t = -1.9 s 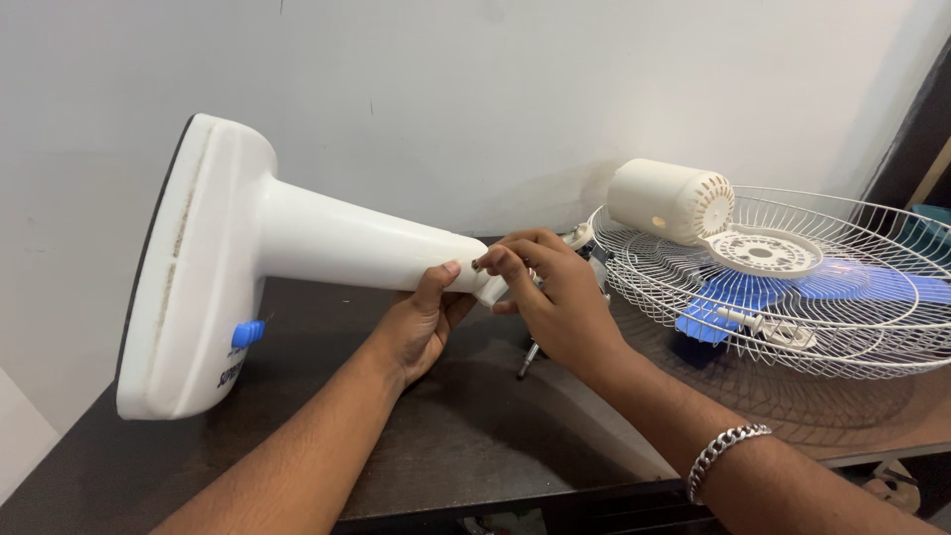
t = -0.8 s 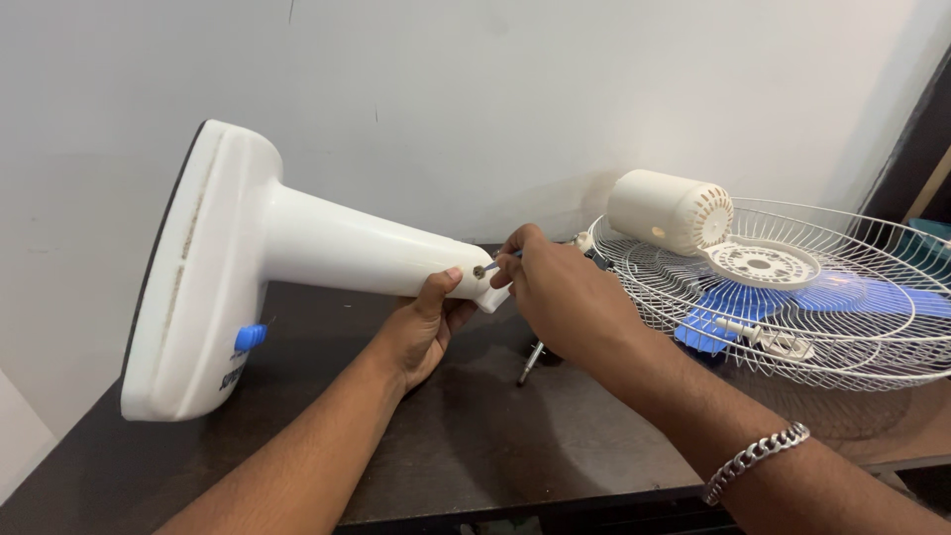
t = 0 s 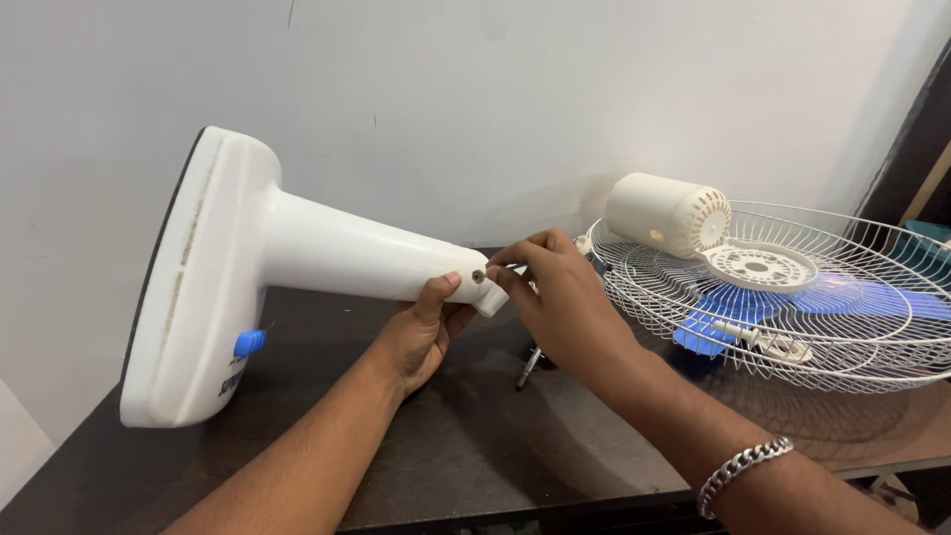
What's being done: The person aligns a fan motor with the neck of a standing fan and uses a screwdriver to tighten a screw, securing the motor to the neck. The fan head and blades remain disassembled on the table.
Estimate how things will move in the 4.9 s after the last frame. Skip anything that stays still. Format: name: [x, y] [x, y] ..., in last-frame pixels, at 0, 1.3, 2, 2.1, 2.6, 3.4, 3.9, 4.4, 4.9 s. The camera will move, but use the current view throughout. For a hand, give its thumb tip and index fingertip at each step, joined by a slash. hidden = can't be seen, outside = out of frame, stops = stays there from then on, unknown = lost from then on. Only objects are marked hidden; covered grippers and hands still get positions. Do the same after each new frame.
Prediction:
small blue screwdriver: hidden [520, 269] [506, 286] [504, 288] hidden hidden hidden [493, 265] [503, 266]
right hand: [489, 272]/[490, 261] [516, 262]/[513, 268] [514, 279]/[521, 306] [513, 284]/[517, 309] [517, 277]/[511, 277] [501, 277]/[527, 271] [496, 282]/[500, 270] [484, 277]/[505, 257] [478, 288]/[478, 278]

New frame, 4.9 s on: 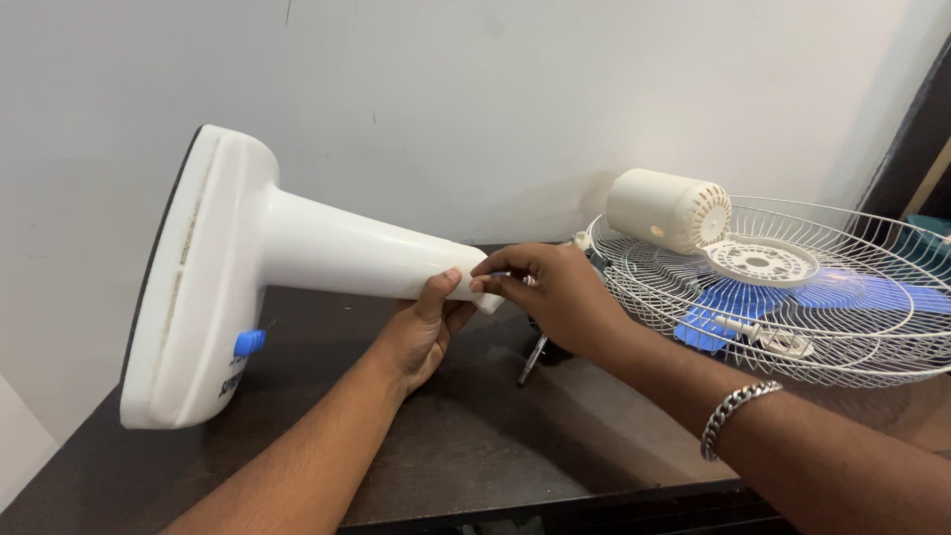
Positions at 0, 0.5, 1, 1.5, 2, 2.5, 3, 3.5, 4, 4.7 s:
right hand: [479, 285]/[479, 275] [499, 275]/[501, 262] [499, 282]/[489, 278] [491, 270]/[508, 255] [487, 280]/[480, 270] [491, 274]/[490, 262] [487, 269]/[481, 264] [501, 278]/[500, 259] [493, 283]/[479, 274] [502, 271]/[492, 264]

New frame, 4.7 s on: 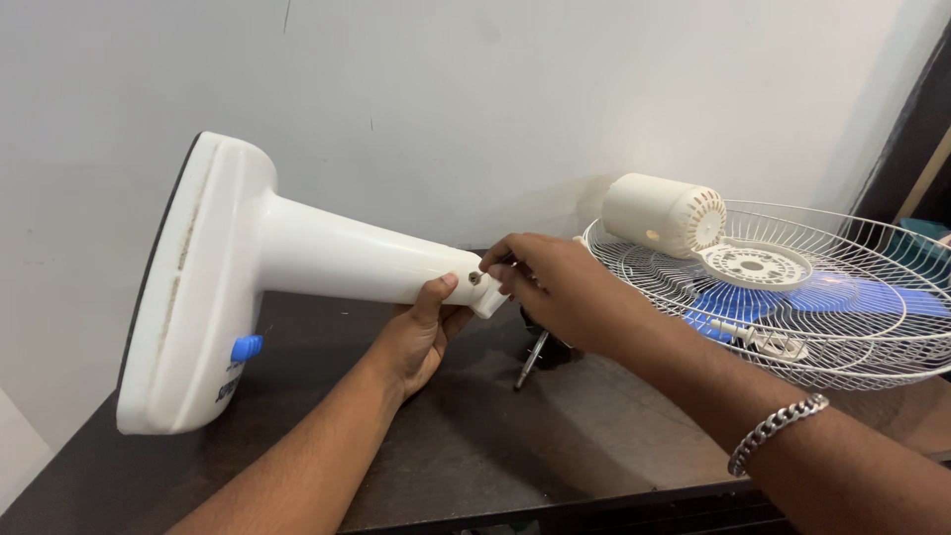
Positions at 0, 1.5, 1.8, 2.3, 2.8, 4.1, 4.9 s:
small blue screwdriver: hidden [496, 262] [503, 269] [513, 281] [518, 275] hidden hidden
right hand: [498, 275]/[488, 269] [503, 272]/[520, 262] [488, 301]/[491, 274] [499, 285]/[491, 279] [507, 278]/[511, 273] [496, 280]/[493, 271] [494, 275]/[494, 276]

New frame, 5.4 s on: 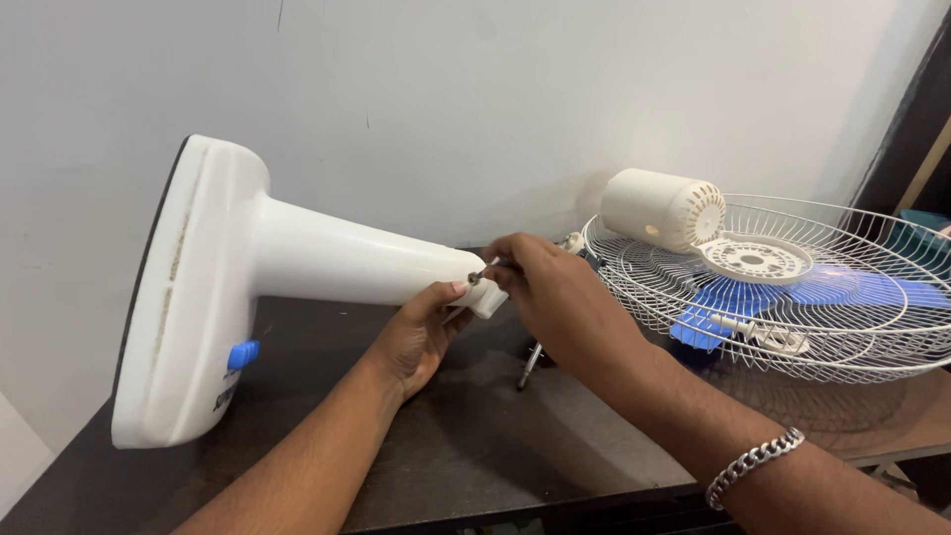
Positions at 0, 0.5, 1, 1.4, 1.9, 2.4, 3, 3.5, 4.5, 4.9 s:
small blue screwdriver: [501, 263] [506, 270] [499, 273] [493, 275] [498, 275] [503, 275] [484, 297] hidden hidden hidden
left hand: [461, 285]/[472, 270] [461, 284]/[474, 270] [460, 285]/[473, 269] [464, 285]/[470, 269] [450, 275]/[459, 264] [452, 275]/[467, 267] [457, 309]/[451, 326] [487, 314]/[520, 280] [482, 282]/[464, 218] [470, 297]/[462, 231]
right hand: [494, 267]/[493, 253] [499, 274]/[491, 267] [503, 286]/[483, 276] [505, 278]/[494, 261] [488, 285]/[480, 276] [492, 284]/[482, 256] [482, 297]/[471, 284] [483, 293]/[476, 279] [480, 282]/[486, 272] [471, 317]/[464, 299]

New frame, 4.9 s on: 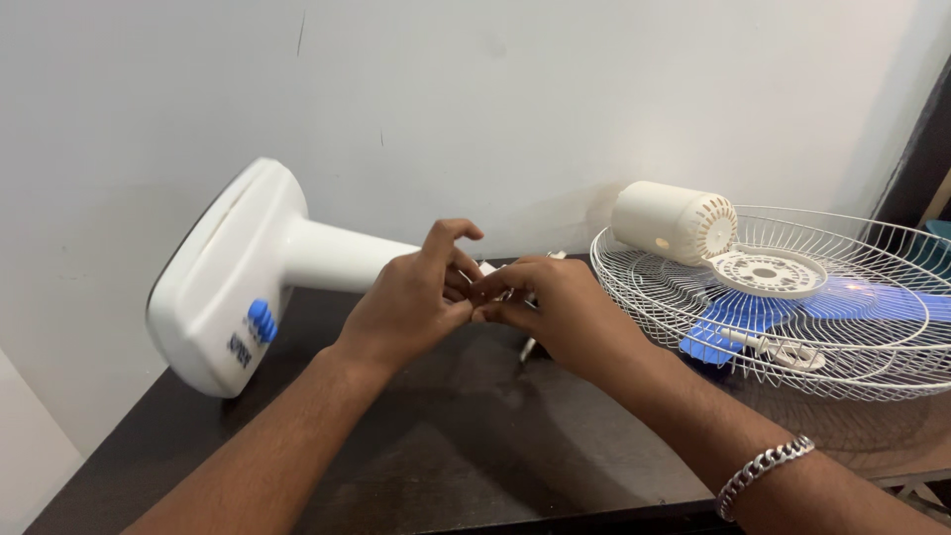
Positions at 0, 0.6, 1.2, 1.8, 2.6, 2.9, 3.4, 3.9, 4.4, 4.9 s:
small blue screwdriver: hidden [503, 302] [543, 284] [506, 272] [491, 281] [491, 283] [487, 279] [489, 273] [491, 268] [493, 262]
left hand: [483, 297]/[475, 235] [499, 327]/[480, 282] [390, 250]/[406, 275] [417, 258]/[425, 257] [433, 264]/[447, 261] [443, 270]/[450, 263] [458, 275]/[456, 259] [458, 273]/[463, 261] stops
right hand: [484, 316]/[477, 300] [513, 294]/[503, 321] [549, 296]/[536, 303] [519, 277]/[514, 296] [497, 284]/[508, 295] [500, 284]/[509, 295] [496, 271]/[516, 300] [513, 288]/[501, 276] [495, 278]/[523, 280] [494, 263]/[500, 265]

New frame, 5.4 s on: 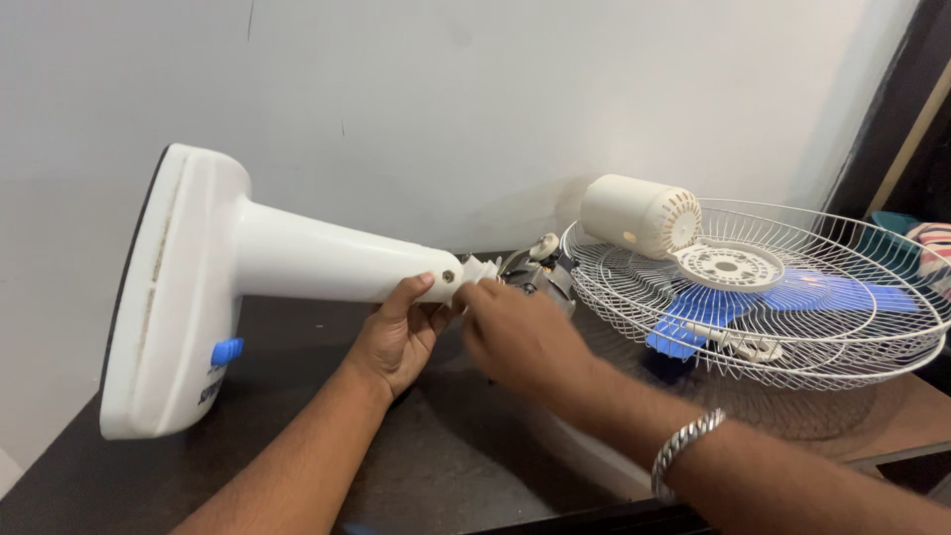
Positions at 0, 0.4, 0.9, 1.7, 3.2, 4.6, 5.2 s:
right hand: [467, 315]/[467, 307] outside/[395, 512] outside/[430, 515] [487, 243]/[500, 246] [491, 269]/[489, 264] [464, 268]/[484, 267] [462, 274]/[477, 267]

